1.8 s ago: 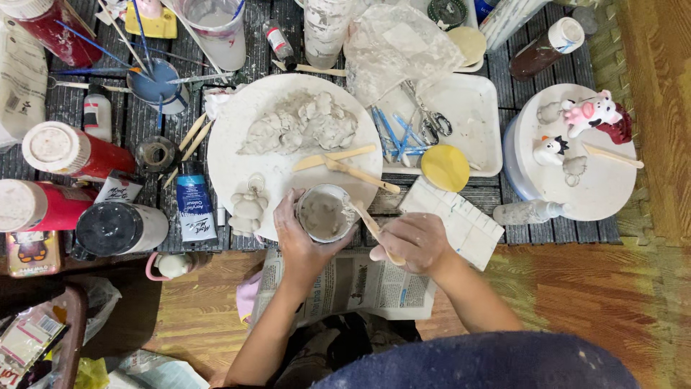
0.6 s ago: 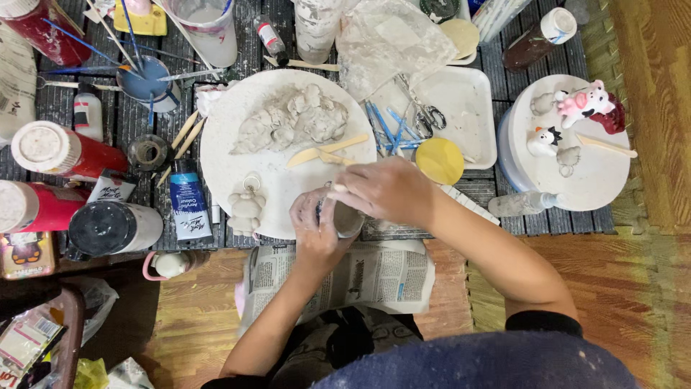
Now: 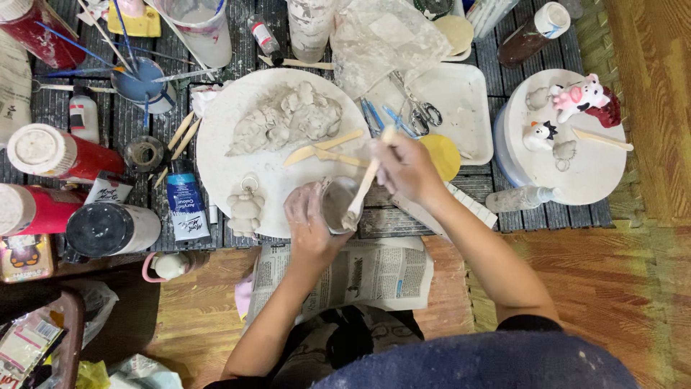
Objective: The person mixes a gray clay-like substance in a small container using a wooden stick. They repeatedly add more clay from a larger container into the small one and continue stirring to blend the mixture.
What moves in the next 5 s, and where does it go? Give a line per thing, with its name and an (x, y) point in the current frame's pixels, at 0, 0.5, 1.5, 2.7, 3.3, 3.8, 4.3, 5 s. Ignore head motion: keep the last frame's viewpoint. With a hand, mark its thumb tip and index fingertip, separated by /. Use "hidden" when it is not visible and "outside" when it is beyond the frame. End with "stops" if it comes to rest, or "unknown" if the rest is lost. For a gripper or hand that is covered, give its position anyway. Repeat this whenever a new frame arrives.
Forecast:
small round container of gray clay mixture: (338, 206) (318, 207) stops
wooden stirring stick: (368, 178) (360, 198) (342, 194) (346, 183) (342, 198) (342, 198) (340, 196) (346, 187)
left hand: (352, 222)/(322, 186) (345, 223)/(283, 183) (341, 226)/(283, 181) (340, 226)/(284, 183) stops
right hand: (374, 144)/(373, 158) (368, 196)/(366, 196) (359, 182)/(353, 184) (361, 171)/(353, 177) (354, 180)/(344, 191) (356, 180)/(346, 191) (354, 179)/(344, 192) (360, 168)/(350, 181)

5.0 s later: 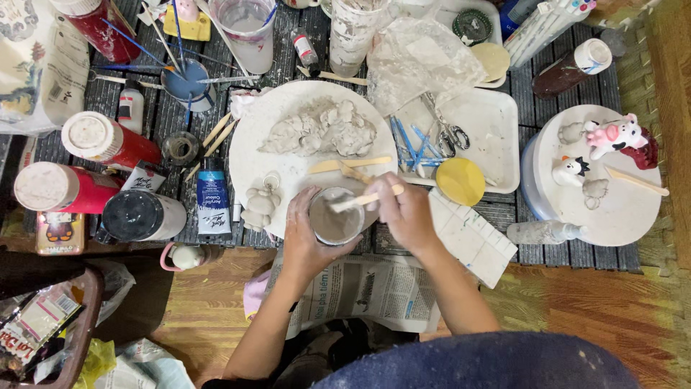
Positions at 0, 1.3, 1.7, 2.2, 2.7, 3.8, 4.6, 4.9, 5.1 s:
wooden stirring stick: (367, 199) (363, 200) (365, 210) (375, 201) (378, 205) (411, 198) (420, 193) (404, 200) (397, 209)
right hand: (383, 182)/(371, 194) (381, 186)/(371, 193) (371, 189)/(364, 202) (394, 188)/(381, 194) (397, 185)/(385, 197) (441, 188)/(432, 192) (448, 192)/(437, 190) (431, 206)/(424, 205) (419, 216)/(412, 216)

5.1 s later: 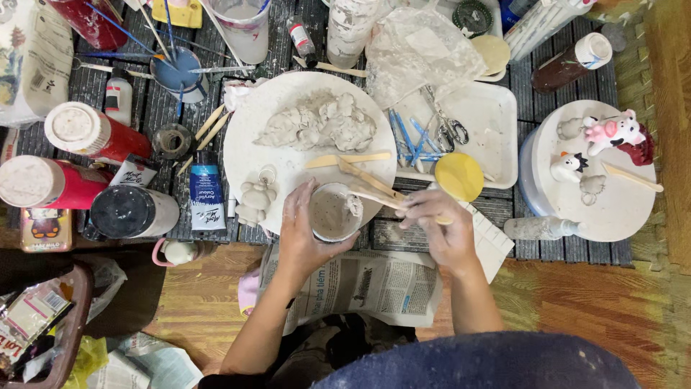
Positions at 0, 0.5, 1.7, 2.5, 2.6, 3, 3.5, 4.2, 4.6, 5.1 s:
wooden stirring stick: (397, 205) (390, 238) (368, 206) (376, 206) (362, 212) (372, 202) (374, 202) (368, 210) (359, 212) (352, 209)
right hand: (420, 213)/(413, 213) (420, 260)/(411, 264) (388, 210)/(384, 209) (392, 207)/(388, 206) (381, 215)/(379, 214) (393, 210)/(388, 206) (391, 201)/(383, 198) (388, 201)/(378, 204) (376, 205)/(372, 201) (366, 200)/(360, 197)

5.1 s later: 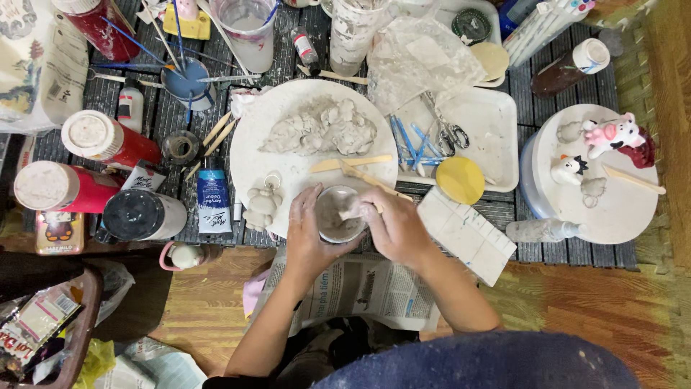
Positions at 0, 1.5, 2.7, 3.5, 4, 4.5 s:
small round container of gray clay mixture: (339, 214) (338, 214) (336, 229) stops
wooden stirring stick: (355, 213) (357, 212) (375, 212) stops
large lump of gray clay: (320, 129) (320, 129) (328, 131) (333, 135) (330, 136) (319, 134)
left hand: (359, 235)/(318, 186) (358, 234)/(318, 186) (331, 135)/(321, 110) (328, 135)/(316, 114) (315, 120)/(313, 113) (320, 209)/(318, 202)
right hand: (368, 204)/(363, 201) (374, 187)/(366, 194) (338, 121)/(334, 103) (345, 107)/(342, 98) (348, 125)/(346, 112) (414, 171)/(402, 160)

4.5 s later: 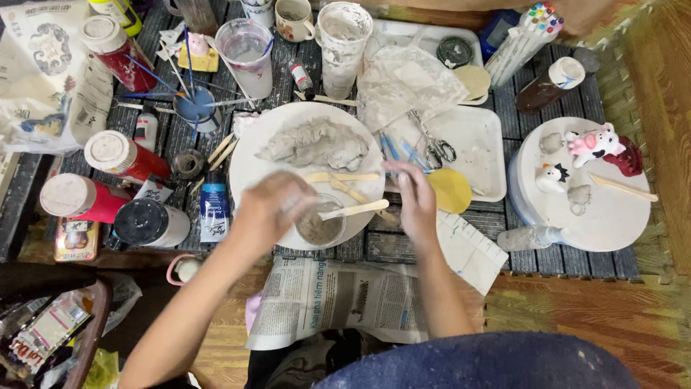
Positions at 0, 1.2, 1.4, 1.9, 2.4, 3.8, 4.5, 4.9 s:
wooden stirring stick: (355, 209) (364, 220) (366, 216) (365, 218) (362, 220) (349, 216) (358, 210) (349, 222)
left hand: (313, 205)/(311, 198) (307, 217)/(323, 205) (309, 215)/(320, 200) (311, 214)/(307, 202) (325, 216)/(318, 209) (313, 223)/(307, 216) (338, 250)/(304, 187) (342, 248)/(314, 189)
right hand: (403, 173)/(392, 164) (375, 225)/(373, 217) (378, 223)/(376, 216) (371, 220)/(367, 213) (373, 224)/(369, 217) (364, 219)/(358, 215) (368, 210)/(358, 212) (369, 211)/(359, 214)

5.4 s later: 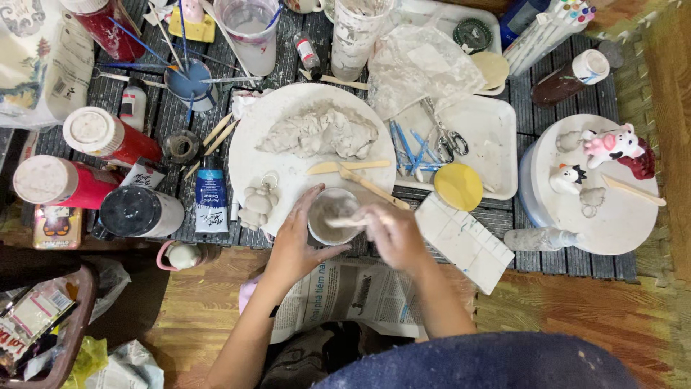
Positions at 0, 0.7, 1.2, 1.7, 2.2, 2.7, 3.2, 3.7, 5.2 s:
wooden stirring stick: (356, 221) (358, 213) (357, 212) (358, 209) (398, 211) (404, 222) (422, 213) (392, 198) (389, 218)
right hand: (374, 204)/(361, 212) (375, 206)/(364, 210) (373, 207)/(361, 208) (374, 208)/(363, 208) (424, 211)/(408, 214) (432, 217)/(418, 222) (446, 217)/(434, 219) (412, 185)/(403, 190) (396, 219)/(393, 216)

